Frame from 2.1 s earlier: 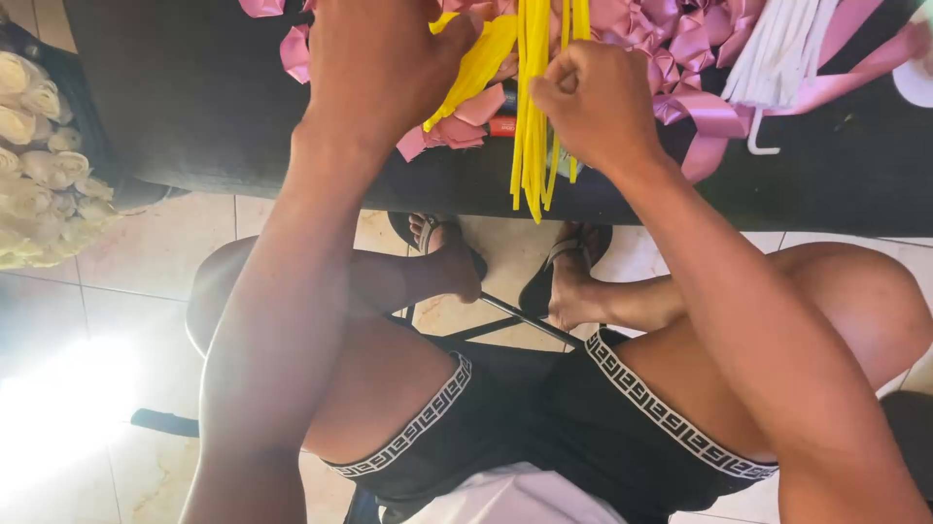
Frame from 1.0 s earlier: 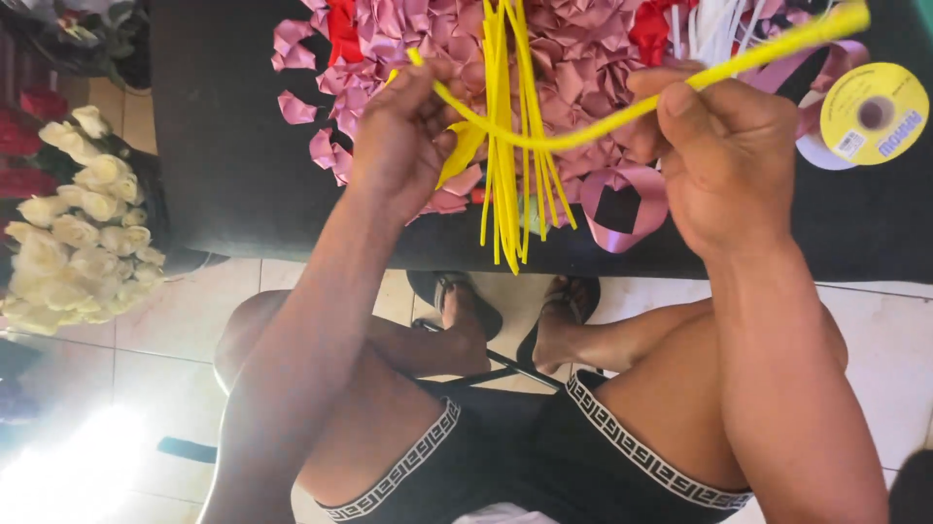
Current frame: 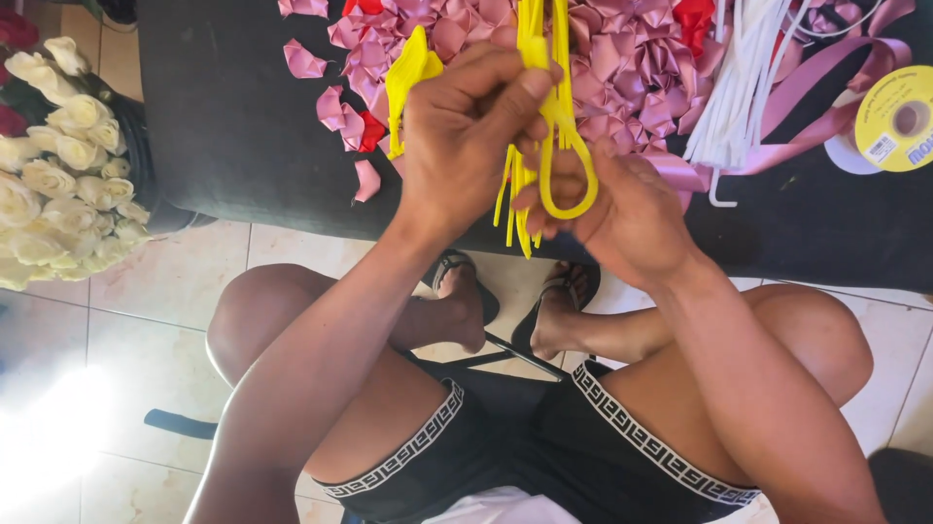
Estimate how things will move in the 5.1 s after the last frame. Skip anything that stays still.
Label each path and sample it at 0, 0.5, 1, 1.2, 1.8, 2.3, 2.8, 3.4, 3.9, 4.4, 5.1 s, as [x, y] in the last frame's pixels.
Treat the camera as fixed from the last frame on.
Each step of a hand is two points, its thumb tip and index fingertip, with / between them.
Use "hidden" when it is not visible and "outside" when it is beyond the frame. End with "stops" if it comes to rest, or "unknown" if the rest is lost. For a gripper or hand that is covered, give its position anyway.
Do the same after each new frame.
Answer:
bunch of folded yellow pipe cleaners: [563, 138] [515, 98] [518, 99] [511, 96] [471, 67] [428, 48] [488, 67] [516, 83] [444, 66] [489, 79] [460, 72]
yellow pipe cleaner: hidden hidden hidden hidden [577, 125] [514, 197] [569, 187] [550, 131] [520, 114] [523, 113] hidden
left hand: [542, 75]/[552, 92] [482, 47]/[505, 43] [472, 33]/[493, 37] [511, 60]/[539, 56] [507, 72]/[508, 96] [461, 41]/[484, 84] [523, 67]/[541, 92] [559, 96]/[553, 128] [482, 42]/[504, 65] [525, 65]/[526, 98] [500, 65]/[509, 64]
right hand: [594, 139]/[535, 136] [561, 173]/[530, 174] [559, 183]/[544, 163] [559, 139]/[538, 143] [569, 130]/[576, 149] [515, 226]/[520, 213] [587, 131]/[576, 132] [556, 152]/[553, 165] [554, 165]/[523, 171] [542, 160]/[532, 143] [490, 200]/[493, 188]

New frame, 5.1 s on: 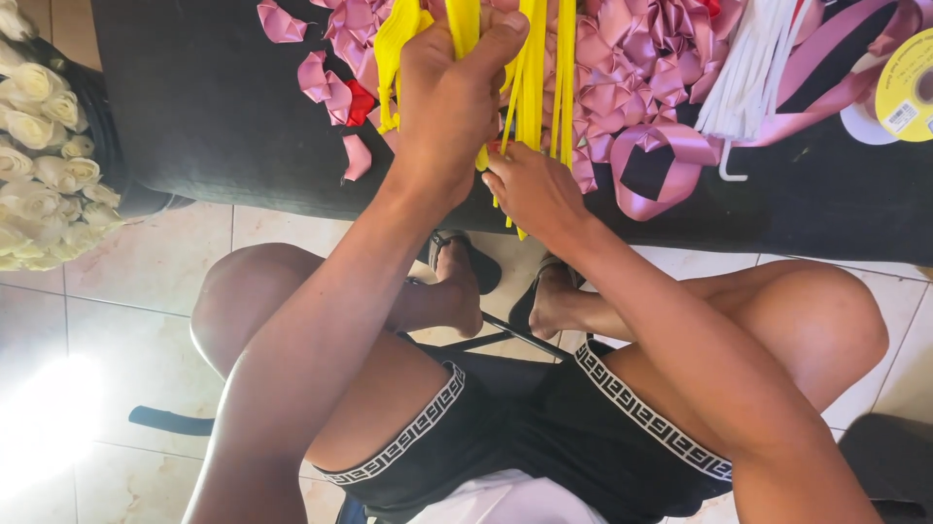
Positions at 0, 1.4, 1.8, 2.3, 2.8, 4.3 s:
bunch of folded yellow pipe cleaners: [465, 32] [515, 51] [528, 55] [441, 27] [430, 28] [472, 71]
yellow pipe cleaner: [509, 131] [583, 123] [578, 119] [542, 87] [539, 74] hidden
left hand: [512, 23]/[521, 22] [588, 71]/[591, 90] [590, 71]/[587, 111] [501, 0]/[513, 22] outside/[495, 8] [353, 41]/[534, 28]
right hand: [490, 176]/[494, 163] [579, 113]/[597, 101] [578, 114]/[584, 104] [574, 126]/[535, 133] [574, 124]/[563, 131] [547, 141]/[554, 130]

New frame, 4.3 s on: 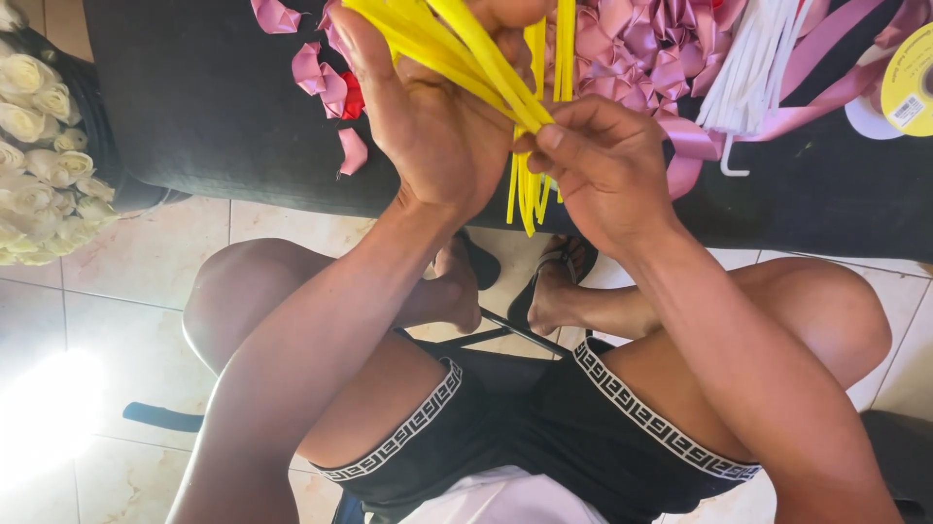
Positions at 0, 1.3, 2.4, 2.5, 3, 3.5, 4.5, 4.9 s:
bunch of folded yellow pipe cleaners: [464, 61] [563, 127] [568, 142] [569, 143] [524, 119] [564, 150] [552, 147] [556, 129]
left hand: [338, 29]/[526, 16] outside/[447, 12] [583, 97]/[596, 60] [599, 94]/[588, 72] [538, 54]/[531, 47] [586, 91]/[577, 75] [563, 97]/[569, 66] [557, 100]/[569, 74]
right hand: [543, 134]/[549, 123] [593, 105]/[612, 92] [576, 92]/[609, 86] [566, 92]/[601, 92] [683, 26]/[703, 32] [572, 88]/[602, 77] [549, 110]/[570, 88] [554, 106]/[579, 82]

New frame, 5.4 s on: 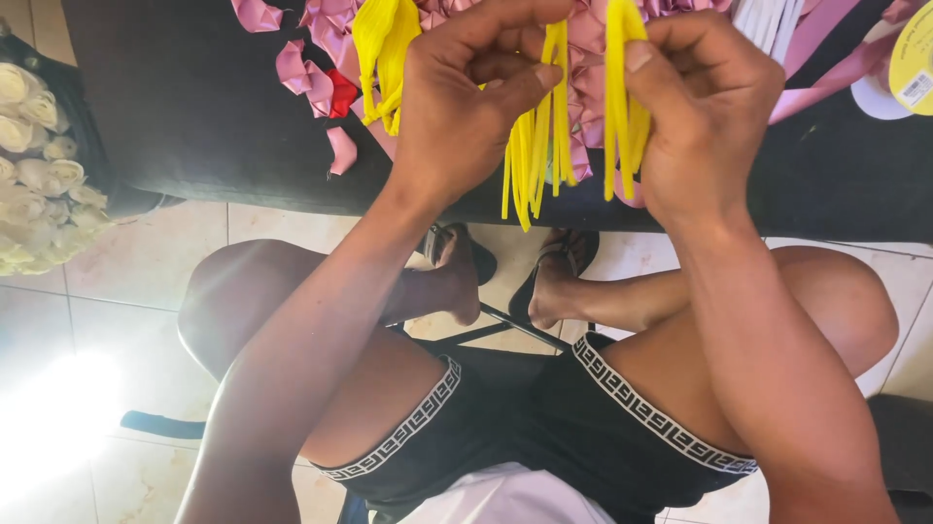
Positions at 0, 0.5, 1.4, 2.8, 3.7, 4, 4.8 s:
bunch of folded yellow pipe cleaners: [624, 99] [550, 131] [475, 108] [554, 144] [555, 178] [548, 187] [557, 181]
yellow pipe cleaner: hidden hidden [558, 90] [500, 41] [592, 87] [607, 97] [663, 70]
left hand: [564, 68]/[566, 12] [574, 74]/[564, 38] outside/[449, 7] [558, 65]/[576, 14] [551, 65]/[576, 70] [580, 85]/[600, 115] [608, 127]/[636, 154]
right hand: [626, 53]/[627, 53] [557, 76]/[568, 74] [540, 80]/[552, 64] [592, 56]/[584, 83] [651, 61]/[607, 57] [655, 64]/[607, 78] [689, 63]/[641, 81]

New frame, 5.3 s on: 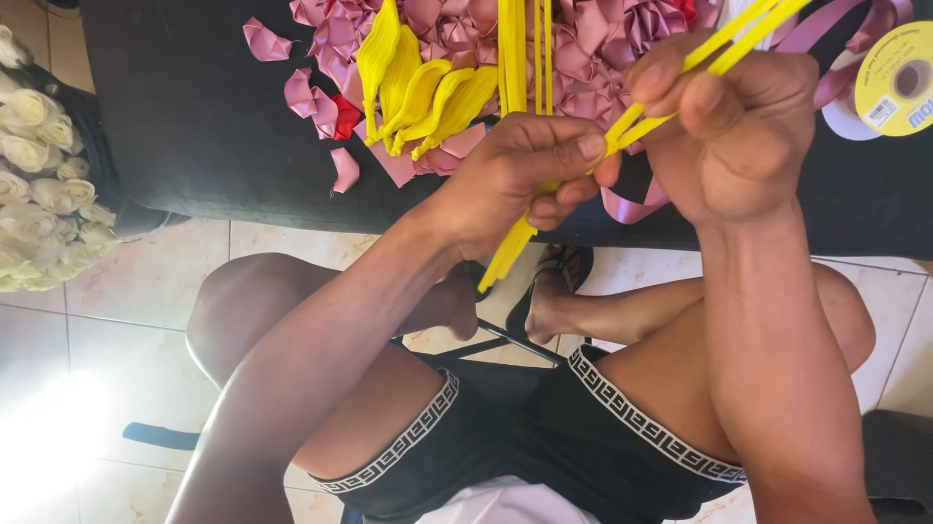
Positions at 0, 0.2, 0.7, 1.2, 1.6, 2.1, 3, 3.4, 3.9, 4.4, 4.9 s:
bunch of folded yellow pipe cleaners: [554, 189] [525, 177] [527, 187] [523, 188] [525, 147] [516, 198] [543, 156] [519, 174] [533, 147] [536, 140] [551, 113]
yellow pipe cleaner: [663, 95] [632, 111] [640, 134] [629, 114] [609, 97] [612, 116] [597, 105] [563, 101] hidden hidden hidden
left hand: [602, 146]/[605, 185] [568, 145]/[573, 175] [575, 161]/[573, 195] [577, 154]/[572, 197] [563, 132]/[558, 144] [566, 164]/[570, 179] [557, 148]/[544, 147] [542, 118]/[529, 150] [548, 98]/[550, 104] [543, 93]/[539, 114] [546, 112]/[538, 126]
right hand: [689, 92]/[660, 101] [602, 145]/[592, 114] [584, 169]/[585, 136] [580, 149]/[591, 144] [577, 119]/[596, 135] [572, 152]/[596, 156] [569, 134]/[587, 150] [584, 90]/[583, 93] [549, 126]/[546, 131] [562, 124]/[554, 122] [583, 108]/[585, 119]

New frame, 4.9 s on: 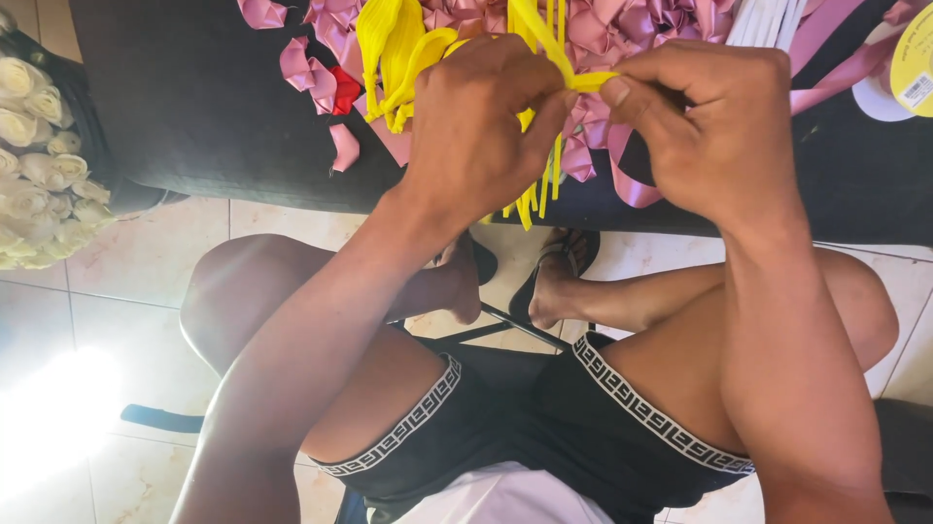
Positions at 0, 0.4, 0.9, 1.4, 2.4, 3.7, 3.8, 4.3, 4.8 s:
bunch of folded yellow pipe cleaners: [566, 87] [563, 119] [561, 115] [571, 115] [561, 115] [569, 88] [570, 88] [579, 84] [576, 102]
left hand: [561, 86]/[552, 102] [570, 66]/[559, 93] [568, 65]/[556, 86] [552, 84]/[561, 62] [547, 97]/[525, 122] [543, 79]/[541, 69] [557, 83]/[550, 79] [565, 74]/[567, 59] [579, 77]/[564, 77]
right hand: [601, 82]/[602, 94] [568, 100]/[584, 127] [571, 97]/[571, 118] [572, 98]/[584, 126] [560, 111]/[558, 131] [572, 97]/[579, 129] [572, 95]/[579, 135] [581, 94]/[592, 126] [573, 103]/[610, 145]

